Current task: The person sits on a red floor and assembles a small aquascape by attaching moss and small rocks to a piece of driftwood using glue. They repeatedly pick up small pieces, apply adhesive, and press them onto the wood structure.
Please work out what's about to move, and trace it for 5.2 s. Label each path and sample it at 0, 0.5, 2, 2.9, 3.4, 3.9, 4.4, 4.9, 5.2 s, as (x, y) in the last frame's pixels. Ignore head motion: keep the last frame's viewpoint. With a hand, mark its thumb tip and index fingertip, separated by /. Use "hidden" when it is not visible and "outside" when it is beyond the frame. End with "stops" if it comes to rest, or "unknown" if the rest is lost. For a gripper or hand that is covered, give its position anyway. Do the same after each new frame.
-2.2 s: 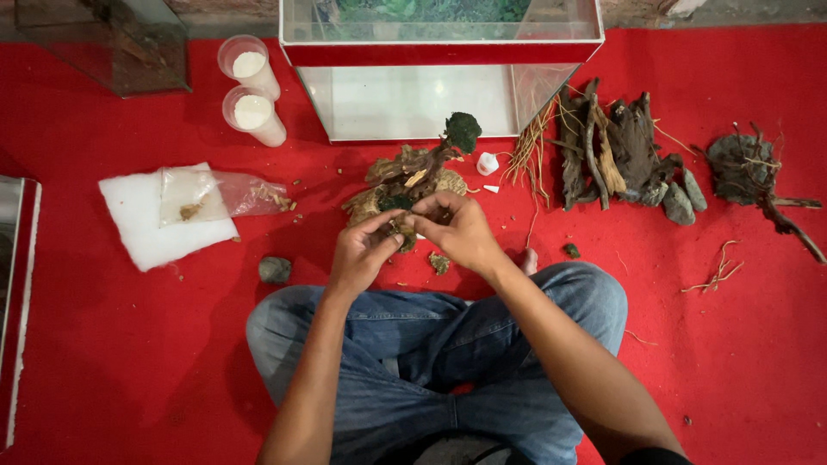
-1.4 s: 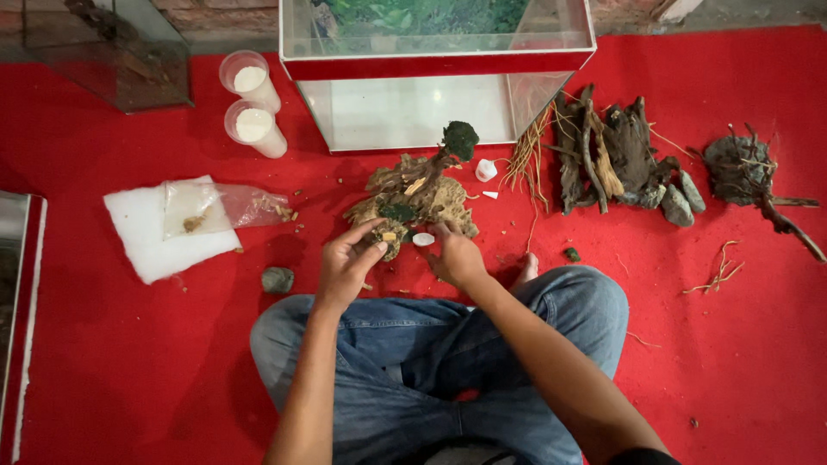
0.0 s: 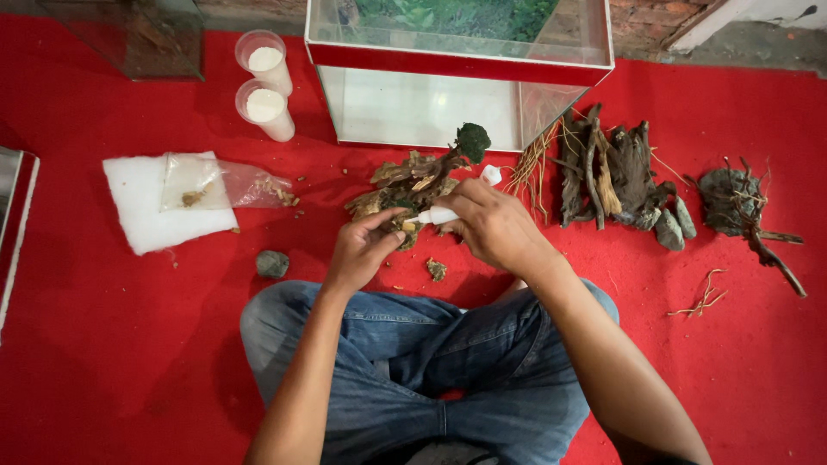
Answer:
small white glue bottle: (441, 216) (440, 217) (441, 217) (444, 218) (442, 220) (446, 217) (461, 204) stops
right hand: (438, 228)/(438, 207) (436, 229)/(438, 207) (439, 230)/(440, 208) (440, 233)/(443, 210) (437, 234)/(442, 212) (440, 232)/(449, 211) (459, 219)/(457, 196) stops

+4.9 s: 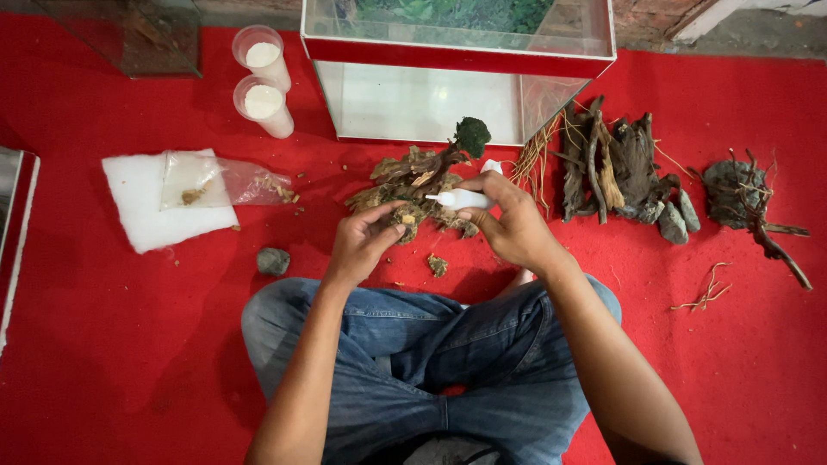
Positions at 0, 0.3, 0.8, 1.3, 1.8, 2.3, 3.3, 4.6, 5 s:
small tan rough rock: (406, 222) (406, 222) (402, 222) (403, 226) (405, 227) (405, 225) (417, 229) stops
small white glue bottle: (463, 199) (463, 201) (448, 218) (430, 243) stops
left hand: (403, 232)/(401, 205) (401, 231)/(400, 204) (398, 230)/(396, 204) (398, 236)/(398, 211) (401, 236)/(401, 210) (400, 235)/(401, 209) (412, 238)/(407, 205) stops
right hand: (460, 214)/(460, 190) (458, 214)/(458, 190) (449, 233)/(452, 212) (430, 254)/(434, 238) (431, 256)/(434, 237) (433, 256)/(439, 226) (428, 216)/(428, 210) (426, 219)/(425, 212) (421, 217)/(419, 209)

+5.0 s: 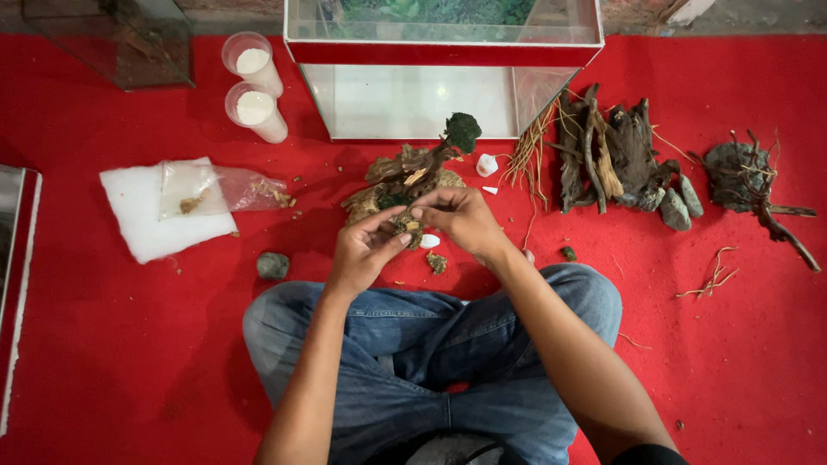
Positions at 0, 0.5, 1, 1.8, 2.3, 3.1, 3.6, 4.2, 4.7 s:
small tan rough rock: (408, 229) (405, 225) (407, 228) (406, 227) (403, 223) (405, 223) (401, 224) (391, 224) (392, 224)
left hand: (409, 239)/(401, 208) (402, 240)/(395, 209) (407, 242)/(400, 208) (405, 239)/(396, 205) (406, 237)/(399, 205) (405, 235)/(398, 204) (404, 237)/(395, 206) (392, 234)/(385, 202) (392, 236)/(383, 203)
right hand: (412, 215)/(410, 206) (414, 210)/(412, 205) (413, 212)/(411, 205) (408, 218)/(408, 205) (407, 227)/(410, 205) (412, 224)/(409, 206) (413, 208)/(409, 201) (441, 250)/(451, 239) (424, 250)/(427, 239)

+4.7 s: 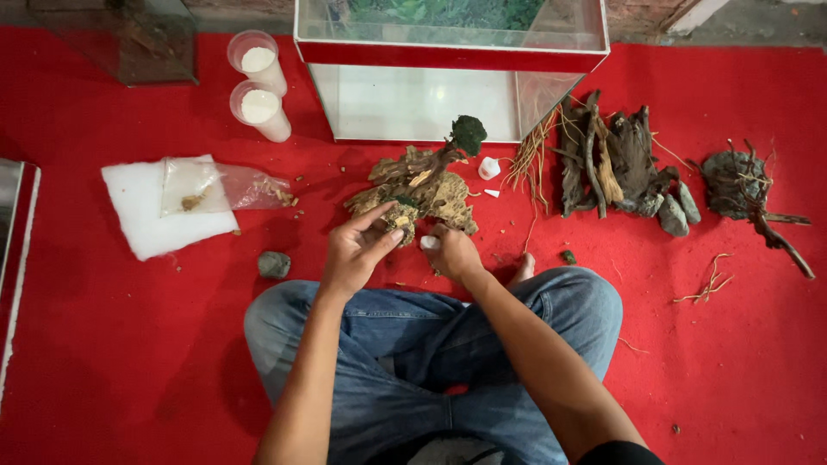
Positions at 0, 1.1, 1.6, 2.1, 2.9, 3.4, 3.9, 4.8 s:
small white glue bottle: (430, 242) (441, 216) (435, 214) (438, 214) (442, 215) (451, 210) stops
right hand: (426, 251)/(430, 241) (443, 225)/(442, 203) (437, 226)/(441, 203) (436, 226)/(442, 205) (439, 228)/(444, 205) (447, 224)/(451, 201) stops

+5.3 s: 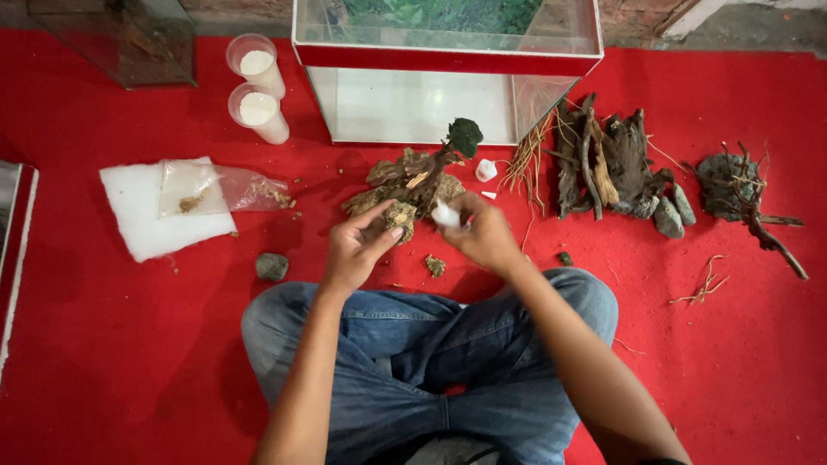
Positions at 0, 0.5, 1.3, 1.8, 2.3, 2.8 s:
small white glue bottle: (446, 216) (424, 242) stops
left hand: (400, 232)/(390, 200) (391, 235)/(383, 204) (401, 234)/(392, 202) (405, 240)/(400, 209) stops
right hand: (442, 228)/(449, 211) (423, 254)/(429, 238) (424, 258)/(431, 233) (436, 206)/(430, 199) (420, 216)/(418, 210) (420, 216)/(419, 210)

